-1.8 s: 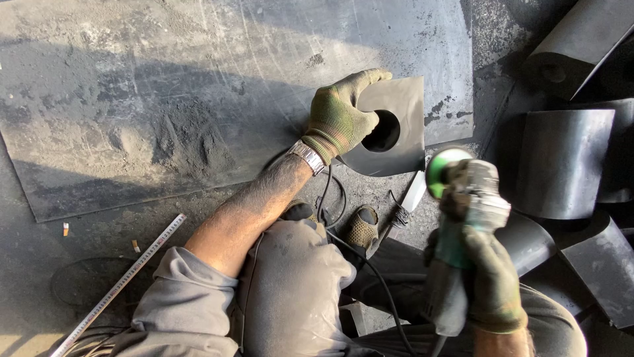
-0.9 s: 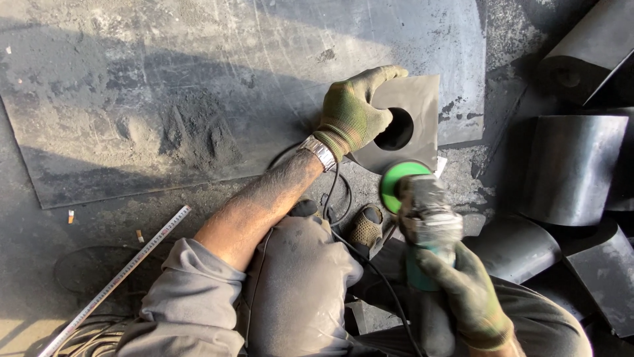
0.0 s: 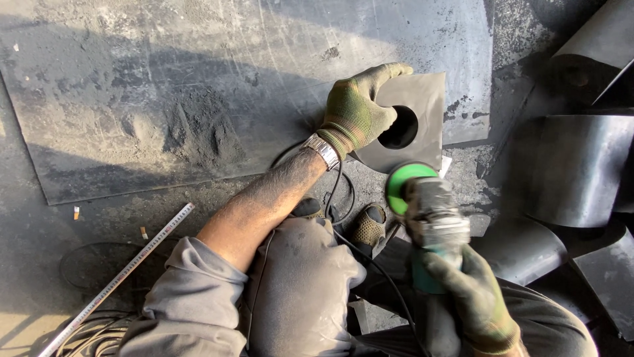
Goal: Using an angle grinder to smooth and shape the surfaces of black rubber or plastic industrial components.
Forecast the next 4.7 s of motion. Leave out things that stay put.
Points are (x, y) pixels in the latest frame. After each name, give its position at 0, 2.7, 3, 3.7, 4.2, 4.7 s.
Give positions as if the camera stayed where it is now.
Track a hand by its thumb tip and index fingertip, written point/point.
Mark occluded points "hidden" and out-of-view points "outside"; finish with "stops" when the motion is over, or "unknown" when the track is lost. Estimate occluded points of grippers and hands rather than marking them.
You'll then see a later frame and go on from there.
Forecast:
angle grinder with green disc: (434, 248) (456, 230) (388, 216) (324, 188) (358, 190) (407, 183)
D-shaped black rubber block with bore: (401, 125) (393, 146) (403, 141) stops
left hand: (384, 109)/(406, 69) (341, 150)/(333, 171) (334, 217)/(342, 216) (328, 234)/(321, 219) (357, 226)/(343, 221) (408, 221)/(388, 213)
right hand: (437, 260)/(429, 241) (442, 243)/(437, 229) (383, 218)/(379, 211) (317, 190)/(317, 179) (354, 182)/(347, 177) (407, 179)/(396, 176)

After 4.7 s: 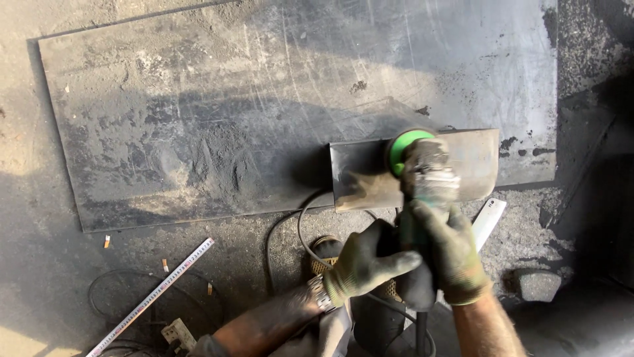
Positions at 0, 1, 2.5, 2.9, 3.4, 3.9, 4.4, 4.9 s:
angle grinder with green disc: (422, 213) (493, 199) outside outside outside (622, 324) outside outside
D-shaped black rubber block with bore: (412, 169) (412, 169) (411, 170) (386, 144) (409, 121) (409, 104) stops
black power cord: (300, 228) (300, 228) (300, 228) (300, 228) (300, 228) (300, 228) (312, 183) (253, 249)
left hand: (413, 261)/(400, 246) (472, 238)/(451, 221) (515, 189)/(510, 185) (459, 170)/(454, 148) (421, 147)/(405, 86) (400, 182)/(416, 158) (306, 195)/(296, 174) (323, 214)/(308, 179)
right hand: (421, 208)/(413, 203) (502, 186)/(477, 186) outside/(632, 231) outside outside outside/(606, 300) outside/(631, 289) outside/(624, 313)

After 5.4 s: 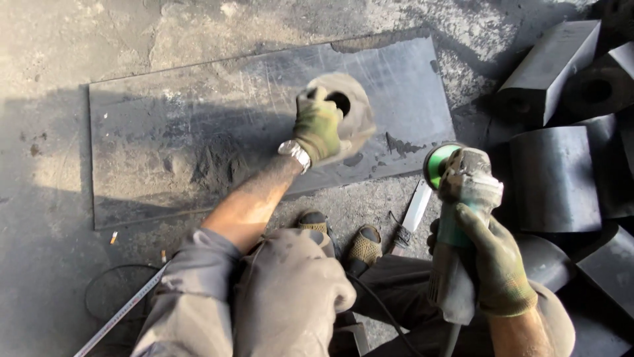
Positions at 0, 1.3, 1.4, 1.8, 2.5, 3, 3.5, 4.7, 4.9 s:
angle grinder with green disc: (463, 226) (406, 223) (414, 220) (408, 224) (399, 220) (384, 221) (383, 217) (409, 217) (386, 225)
D-shaped black rubber block with bore: (339, 114) (340, 123) (339, 123) (340, 121) (341, 121) (344, 124) (344, 123) (345, 128) (346, 128)
left hand: (354, 144)/(331, 127) (341, 165)/(316, 132) (342, 166)/(316, 132) (340, 165)/(317, 132) (340, 168)/(316, 133) (335, 169)/(315, 135) (341, 170)/(313, 133) (333, 163)/(309, 129) (330, 162)/(308, 130)
right hand: (464, 211)/(445, 212) (409, 223)/(402, 219) (417, 220)/(408, 218) (413, 227)/(409, 220) (403, 228)/(399, 220) (392, 230)/(389, 218) (395, 226)/(394, 218) (409, 226)/(409, 218) (394, 237)/(397, 226)

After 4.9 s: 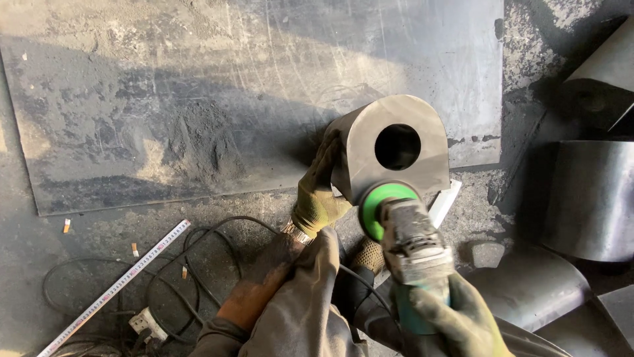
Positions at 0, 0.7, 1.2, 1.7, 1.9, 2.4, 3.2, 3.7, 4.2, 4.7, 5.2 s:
angle grinder with green disc: (416, 268) (468, 261) (468, 257) (467, 257) (412, 261) (408, 265) (500, 257) (484, 263) (428, 275) (405, 274) (422, 271)
D-shaped black rubber block with bore: (391, 150) (392, 147) (396, 146) (396, 148) (398, 148) (397, 148) (400, 150) (390, 136) (373, 141) (377, 142) (375, 147)
left hand: (357, 180)/(336, 139) (360, 184)/(338, 140) (362, 183)/(338, 137) (363, 184)/(341, 139) (362, 183)/(341, 140) (356, 184)/(339, 139) (384, 201)/(356, 146) (387, 157)/(370, 152) (369, 120)/(371, 82) (377, 124)/(391, 87) (376, 126)/(388, 90)
right hand: (430, 294)/(426, 265) (470, 279)/(459, 257) (468, 279)/(457, 252) (471, 276)/(455, 254) (424, 289)/(411, 252) (433, 293)/(424, 257) (518, 268)/(489, 245) (485, 290)/(471, 259) (424, 304)/(420, 272) (399, 308)/(395, 270) (422, 304)/(411, 266)

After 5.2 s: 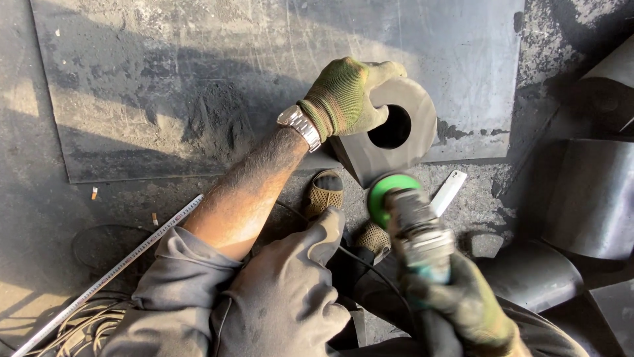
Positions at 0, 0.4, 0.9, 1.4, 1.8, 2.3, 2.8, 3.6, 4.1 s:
angle grinder with green disc: (421, 256) (441, 236) (426, 235) (403, 244) (422, 248) (403, 264) (416, 255) (446, 241) (504, 228)
left hand: (386, 110)/(401, 74) (385, 112)/(401, 79) (397, 97)/(401, 75) (397, 85)/(405, 77) (400, 84)/(404, 77) (401, 89)/(402, 86) (401, 72)/(398, 72) (402, 75)/(396, 79) (372, 133)/(322, 72)
right hand: (418, 287)/(411, 251) (430, 255)/(426, 230) (423, 256)/(415, 231) (404, 267)/(400, 230) (421, 273)/(415, 243) (404, 292)/(397, 259) (417, 275)/(410, 244) (438, 251)/(431, 228) (496, 240)/(479, 217)

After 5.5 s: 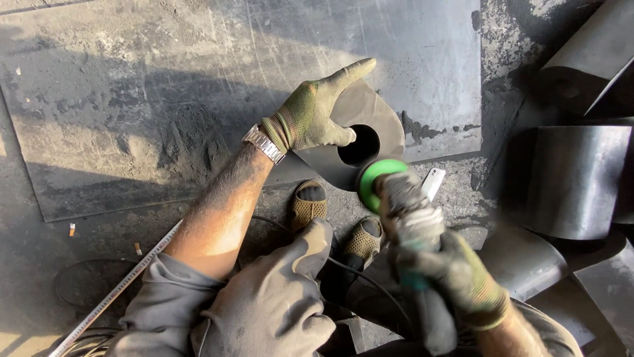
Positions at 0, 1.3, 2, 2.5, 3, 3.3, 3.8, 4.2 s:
angle grinder with green disc: (412, 246) (422, 243) (408, 262) (449, 250) (399, 251) (424, 250) (437, 246) (396, 237)
left hand: (351, 139)/(370, 60) (351, 134)/(371, 56) (351, 136)/(371, 56) (351, 136)/(369, 58) (357, 140)/(370, 57) (356, 141)/(371, 57) (362, 95)/(373, 64) (318, 116)/(327, 91)
right hand: (405, 259)/(396, 239) (412, 253)/(404, 247) (400, 275)/(393, 253) (438, 256)/(429, 246) (389, 266)/(387, 249) (416, 268)/(410, 255) (424, 255)/(417, 240) (391, 252)/(386, 242)

